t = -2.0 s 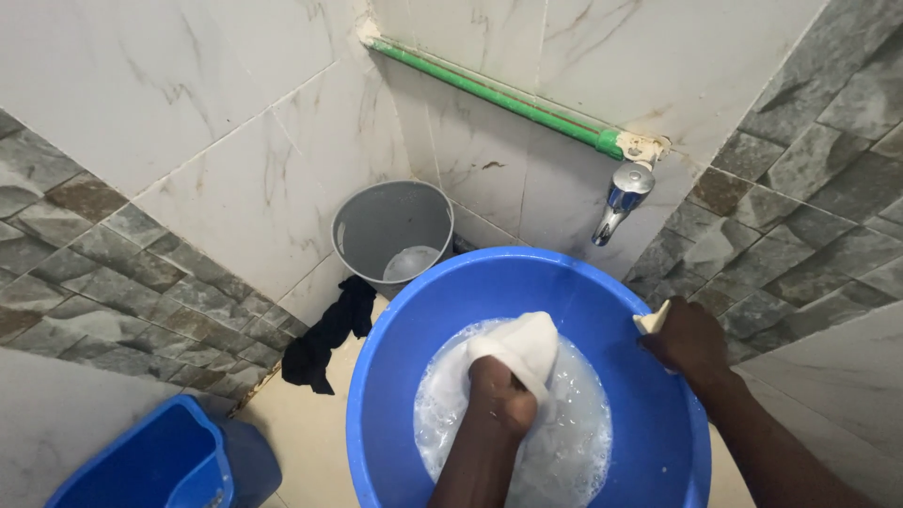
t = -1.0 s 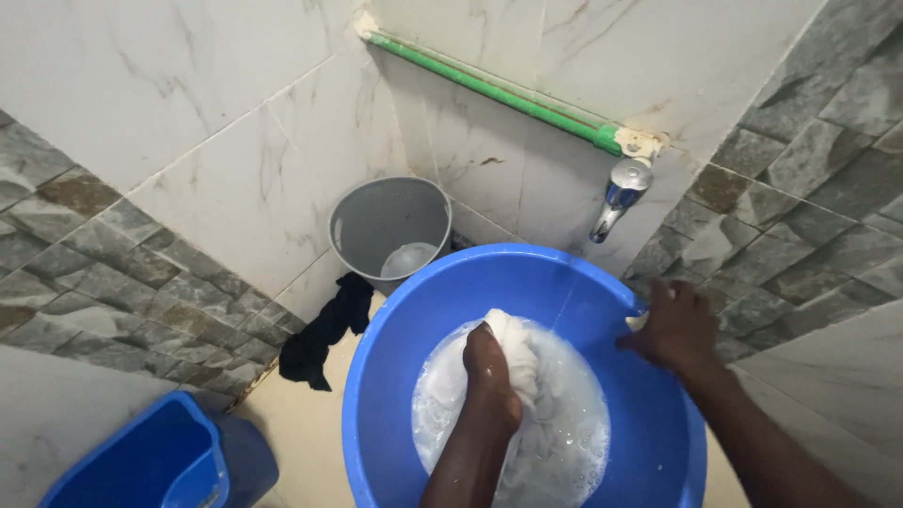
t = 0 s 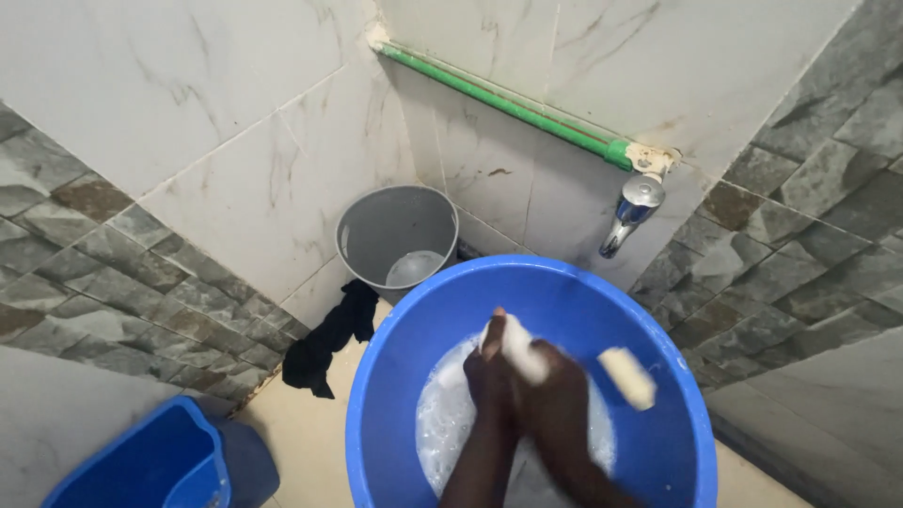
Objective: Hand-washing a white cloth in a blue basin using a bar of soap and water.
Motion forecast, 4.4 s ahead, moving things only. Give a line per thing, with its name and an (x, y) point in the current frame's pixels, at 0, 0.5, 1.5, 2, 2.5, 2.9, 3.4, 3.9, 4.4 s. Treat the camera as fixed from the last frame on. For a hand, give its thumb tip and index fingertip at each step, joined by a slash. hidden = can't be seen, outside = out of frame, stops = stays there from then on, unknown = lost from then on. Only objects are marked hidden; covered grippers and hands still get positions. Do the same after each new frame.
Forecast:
white cloth: (521, 353) (542, 373) (519, 409) (511, 404) (548, 364) (501, 352) (537, 371) (539, 378) (559, 377)
cream bar of soap: (628, 378) hidden hidden (569, 432) (555, 412) (534, 382) (579, 349) (576, 344) (676, 320)
left hand: (497, 314)/(506, 329) (524, 356)/(523, 361) (504, 343)/(519, 337) (489, 331)/(512, 326) (508, 353)/(522, 342) (518, 352)/(526, 347) (546, 351)/(555, 352) (526, 338)/(507, 343) (529, 330)/(541, 358)
right hand: (514, 355)/(536, 376) (580, 351)/(588, 359) (618, 483)/(579, 453) (564, 405)/(549, 412) (556, 322)/(556, 323) (499, 386)/(526, 348) (560, 332)/(568, 324) (553, 355)/(571, 319) (656, 348)/(679, 318)

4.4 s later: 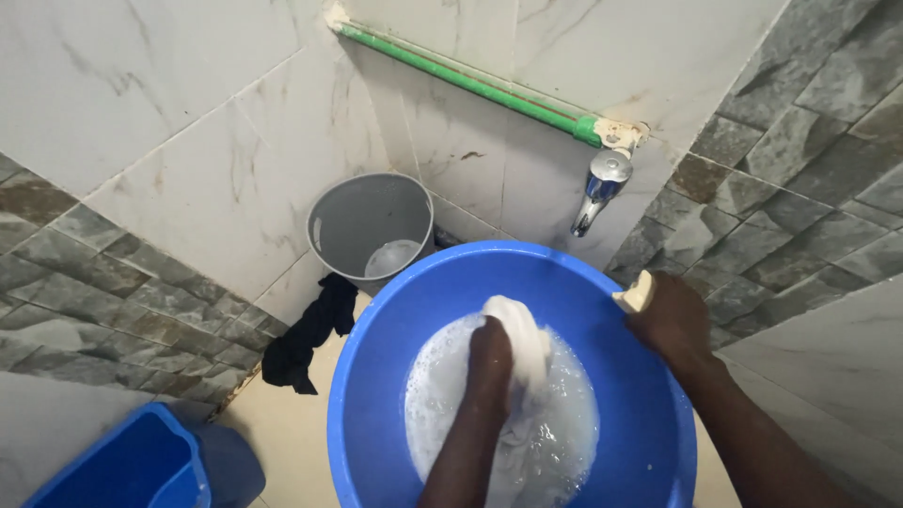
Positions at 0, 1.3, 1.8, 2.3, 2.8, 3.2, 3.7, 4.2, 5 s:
white cloth: (526, 353) (581, 363) (517, 391) (537, 351) (528, 347) (511, 341) (495, 334) (500, 337) (532, 330)
cream bar of soap: (636, 294) (636, 317) stops
left hand: (495, 309)/(509, 337) (561, 347)/(556, 364) (513, 351)/(515, 345) (512, 321)/(542, 324) (510, 353)/(518, 352) (490, 301)/(480, 323) (471, 279)/(472, 288) (445, 269)/(432, 267) (503, 299)/(509, 323)
right hand: (621, 321)/(642, 292) (541, 376)/(530, 330) (498, 330)/(511, 340) (542, 332)/(542, 329) (524, 306)/(537, 325) (536, 291)/(554, 309) (517, 361)/(520, 303) (555, 320)/(567, 320) (584, 265)/(574, 262)

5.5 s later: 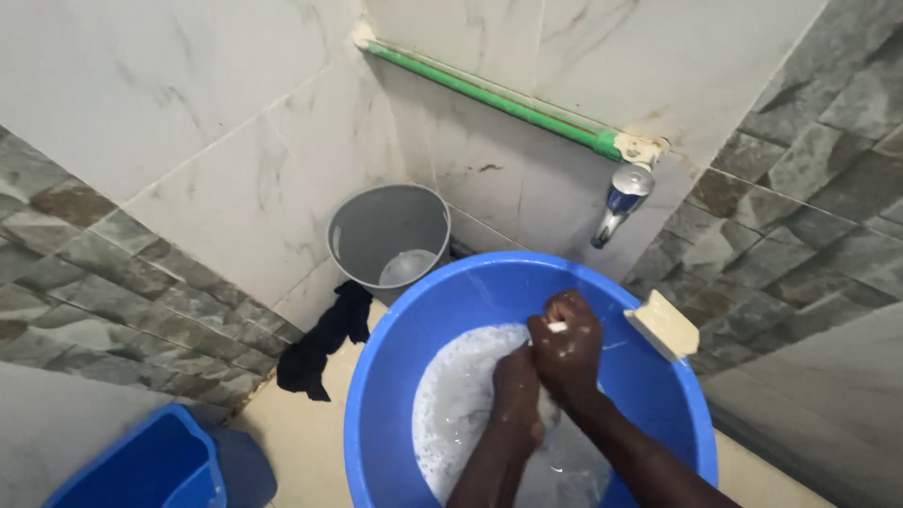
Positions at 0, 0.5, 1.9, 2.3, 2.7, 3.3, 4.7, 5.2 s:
white cloth: (547, 402) (569, 344) (542, 396) (548, 358) (554, 348) (570, 351) (541, 364) (595, 324)
left hand: (537, 356)/(550, 355) (558, 346)/(554, 367) (553, 322)/(576, 331) (538, 317)/(548, 338) (521, 330)/(507, 356) (538, 339)/(507, 342) (522, 329)/(523, 332) (552, 369)/(515, 375)
right hand: (537, 321)/(554, 330) (591, 260)/(590, 273) (500, 400)/(518, 359) (533, 321)/(548, 339) (597, 288)/(610, 282) (586, 305)/(588, 300) (535, 308)/(545, 339) (630, 289)/(623, 269)

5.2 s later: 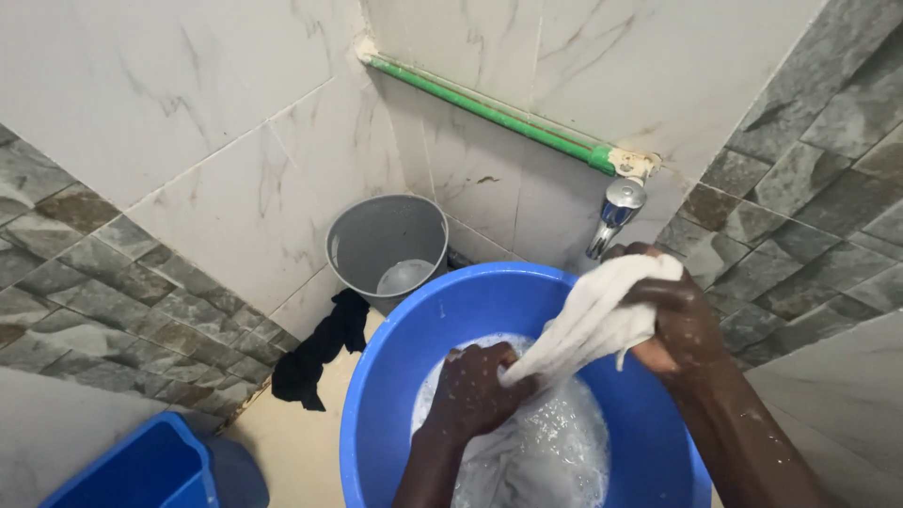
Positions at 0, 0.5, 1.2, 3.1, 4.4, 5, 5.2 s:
white cloth: (586, 325) (535, 379) (536, 349) (495, 429) (537, 368) (541, 366) (515, 394)
left hand: (544, 369)/(508, 376) (506, 336)/(486, 357) (472, 330)/(475, 329) (475, 354)/(479, 337) (542, 386)/(520, 352) (516, 330)/(497, 362) (525, 371)/(531, 371)
right hand: (618, 289)/(612, 270) (559, 359)/(551, 316) (588, 302)/(590, 283) (486, 411)/(488, 421) (533, 336)/(546, 348) (561, 340)/(553, 310) (510, 378)/(512, 381)

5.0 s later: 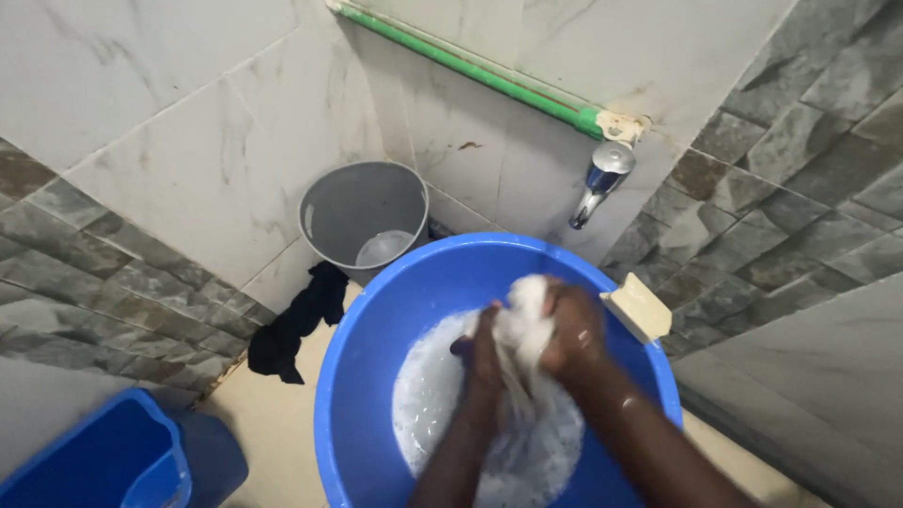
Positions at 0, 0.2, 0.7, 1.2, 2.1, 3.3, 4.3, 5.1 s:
white cloth: (523, 341) (497, 369) (547, 346) (520, 377) (504, 355) (519, 315) (495, 338) (519, 329)
left hand: (499, 306)/(479, 338) (507, 346)/(513, 346) (559, 358)/(539, 342) (503, 352)/(506, 338) (490, 320)/(506, 323) (520, 340)/(498, 301) (492, 317)/(450, 272) (497, 325)/(496, 311)
right hand: (544, 315)/(537, 285) (491, 354)/(493, 358) (563, 295)/(553, 286) (512, 322)/(520, 345) (514, 307)/(514, 323) (530, 315)/(511, 268) (500, 340)/(507, 305) (550, 287)/(534, 274)

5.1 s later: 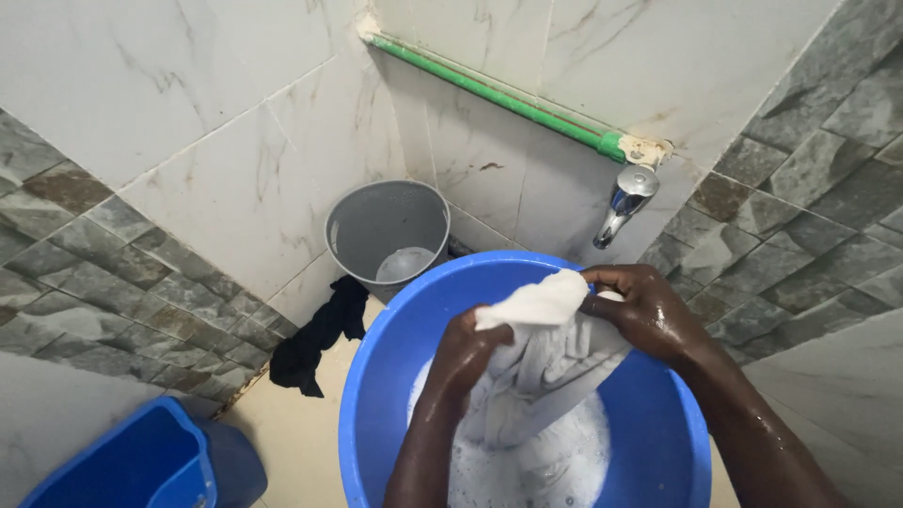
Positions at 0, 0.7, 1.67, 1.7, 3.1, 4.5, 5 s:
white cloth: (542, 343) (525, 346) (548, 347) (548, 349) (533, 325) (500, 333) (514, 339)
left hand: (521, 339)/(518, 325) (503, 330)/(482, 290) (514, 329)/(518, 315) (514, 327)/(511, 321) (524, 308)/(530, 298) (420, 270)/(432, 261) (421, 276)/(422, 282)
right hand: (573, 302)/(557, 289) (536, 325)/(528, 313) (571, 293)/(570, 284) (570, 296)/(569, 288) (553, 290)/(541, 273) (565, 326)/(578, 323) (592, 299)/(581, 289)

